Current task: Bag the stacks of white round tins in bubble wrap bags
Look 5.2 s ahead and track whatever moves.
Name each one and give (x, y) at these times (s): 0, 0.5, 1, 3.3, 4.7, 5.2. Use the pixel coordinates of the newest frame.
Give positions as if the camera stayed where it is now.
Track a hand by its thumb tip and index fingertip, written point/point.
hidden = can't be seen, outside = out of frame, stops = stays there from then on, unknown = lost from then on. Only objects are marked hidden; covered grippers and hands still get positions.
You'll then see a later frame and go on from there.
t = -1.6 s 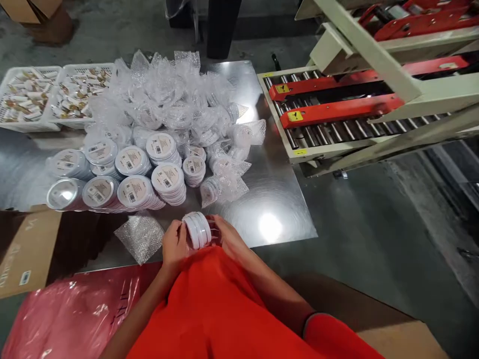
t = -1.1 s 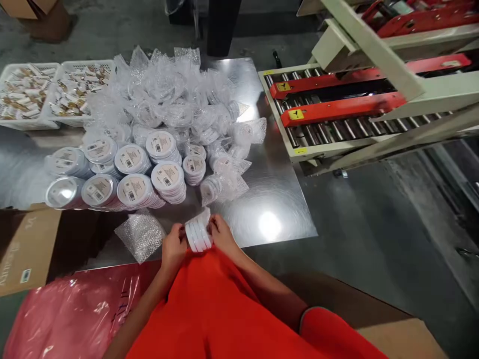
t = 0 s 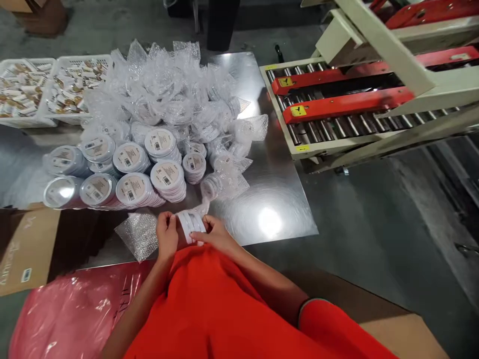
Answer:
stack of white round tins: (192, 224) (200, 228) (197, 230) (204, 225) (187, 220) (213, 186)
bubble wrap bag: (194, 220) (199, 221) (197, 221) (204, 225) (189, 222) (213, 189)
stack of white round tins: (212, 186) (212, 186) (212, 186) (212, 186) (214, 185) (250, 202)
bubble wrap bag: (225, 184) (225, 184) (225, 184) (225, 184) (223, 184) (253, 197)
left hand: (176, 219)/(177, 221) (186, 223)/(185, 218) (183, 224)/(182, 223) (201, 226)/(199, 239) (180, 222)/(180, 227) (206, 188)/(208, 192)
right hand: (190, 232)/(206, 229) (198, 217)/(207, 220) unknown

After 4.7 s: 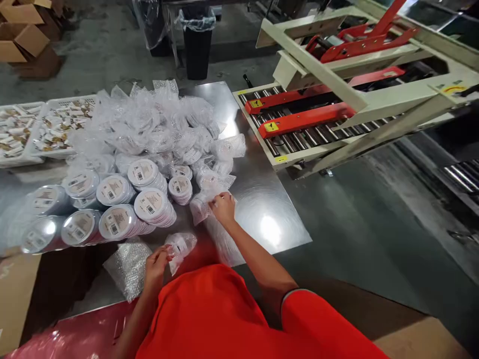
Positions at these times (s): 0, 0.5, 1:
stack of white round tins: (177, 246) (199, 208) (201, 209)
bubble wrap bag: (179, 248) (200, 211) (201, 209)
stack of white round tins: (201, 206) (230, 224) (208, 241)
bubble wrap bag: (210, 204) (232, 219) (215, 242)
left hand: (170, 249)/(171, 254) (194, 210)/(197, 214) (188, 239)/(202, 235)
right hand: (210, 202)/(215, 201) (242, 216)/(237, 213) (243, 237)/(235, 241)

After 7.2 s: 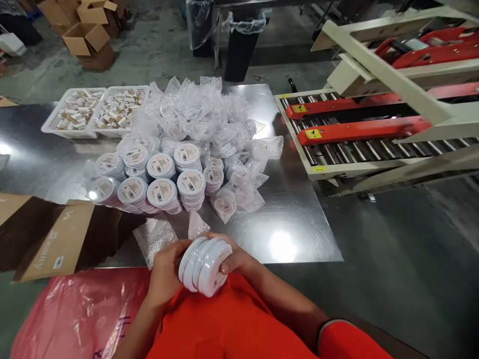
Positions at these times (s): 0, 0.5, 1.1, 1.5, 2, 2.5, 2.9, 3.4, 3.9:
stack of white round tins: (204, 265) (207, 245) (210, 252) (219, 239) (222, 236) (217, 251) (213, 249) (211, 242) (220, 236)
bubble wrap bag: (196, 228) (191, 219) (195, 220) (194, 229) (206, 229) (201, 242) (203, 242) (210, 238) (212, 232)
left hand: (191, 261)/(196, 248) (188, 247)/(183, 235) (202, 246)/(197, 234) (191, 238)/(194, 238) (203, 244)/(205, 247) (207, 238)/(205, 245) (200, 236)/(198, 243) (197, 241)/(198, 242) (218, 234)/(217, 235)
right hand: (225, 272)/(202, 249) (213, 261)/(208, 231) (218, 250)/(210, 246) (213, 251)/(221, 229) (219, 243)/(227, 221) (223, 241)/(216, 234) (218, 240)/(220, 248) (225, 232)/(226, 237) (218, 246)/(217, 231)

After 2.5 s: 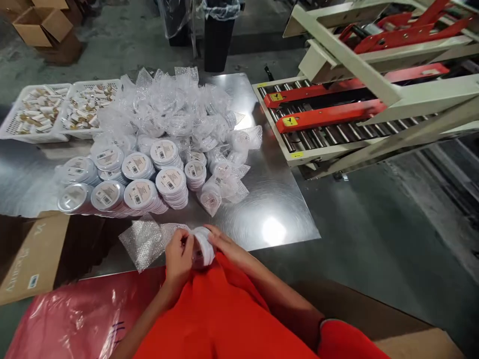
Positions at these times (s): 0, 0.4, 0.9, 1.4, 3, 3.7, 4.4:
stack of white round tins: (202, 246) (199, 245) (196, 238) (206, 231) (223, 178) stops
bubble wrap bag: (187, 239) (190, 239) (196, 233) (198, 228) (227, 182) stops
bubble wrap bag: (142, 243) (142, 243) (142, 243) (142, 243) (158, 232) (179, 234) (170, 235)
stack of white round tins: (171, 182) (171, 182) (171, 182) (171, 182) (171, 183) (195, 191) (195, 230)
left hand: (191, 235)/(190, 242) (184, 233)/(183, 240) (183, 239)/(184, 240) (203, 229)/(202, 230) (169, 236)/(169, 239) (152, 235)/(157, 237) (170, 240)/(167, 248)
right hand: (207, 235)/(201, 229) (204, 235)/(206, 242) (209, 226)/(211, 231) (205, 241)/(203, 226) (172, 182)/(178, 178) (201, 193)/(200, 189) (200, 235)/(197, 224)

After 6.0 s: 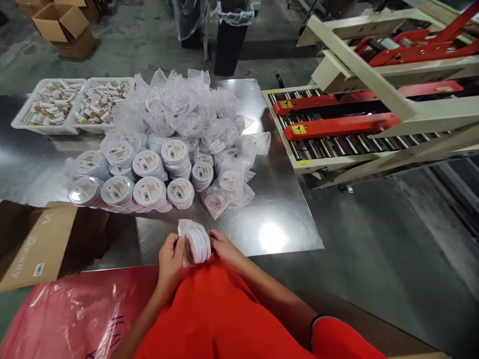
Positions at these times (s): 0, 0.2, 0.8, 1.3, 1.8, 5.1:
bubble wrap bag: (192, 239) (196, 235) (196, 242) (195, 236) (218, 213) (233, 186)
stack of white round tins: (197, 243) (198, 241) (196, 246) (195, 239) (217, 217) (230, 182)
left hand: (184, 236)/(182, 248) (183, 238)/(181, 248) (181, 244)/(178, 252) (181, 237)/(182, 242) (205, 227)/(206, 228) (157, 237)/(151, 229)
right hand: (202, 237)/(206, 242) (209, 232)/(211, 238) (209, 233)/(210, 238) (208, 225)/(210, 228) (226, 211)/(219, 209) (218, 226)/(215, 221)

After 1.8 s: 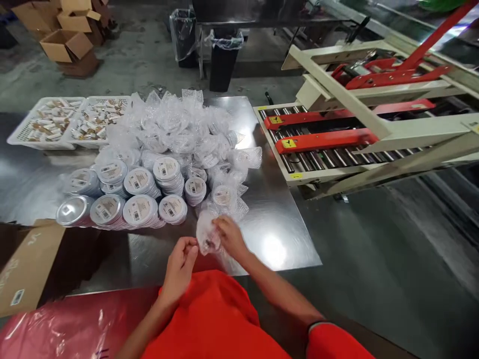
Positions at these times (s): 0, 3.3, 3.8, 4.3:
bubble wrap bag: (210, 229) (226, 201) stops
stack of white round tins: (210, 233) (223, 196) stops
bunch of bubble wrap bags: hidden (162, 250) (150, 254) (136, 260)
bubble wrap bag: hidden hidden (182, 240) (187, 250)
left hand: (194, 247)/(197, 247) (148, 255)/(142, 247) unknown
right hand: (217, 229)/(210, 227) (210, 243)/(207, 238) (188, 239)/(192, 228) (197, 247)/(202, 251)

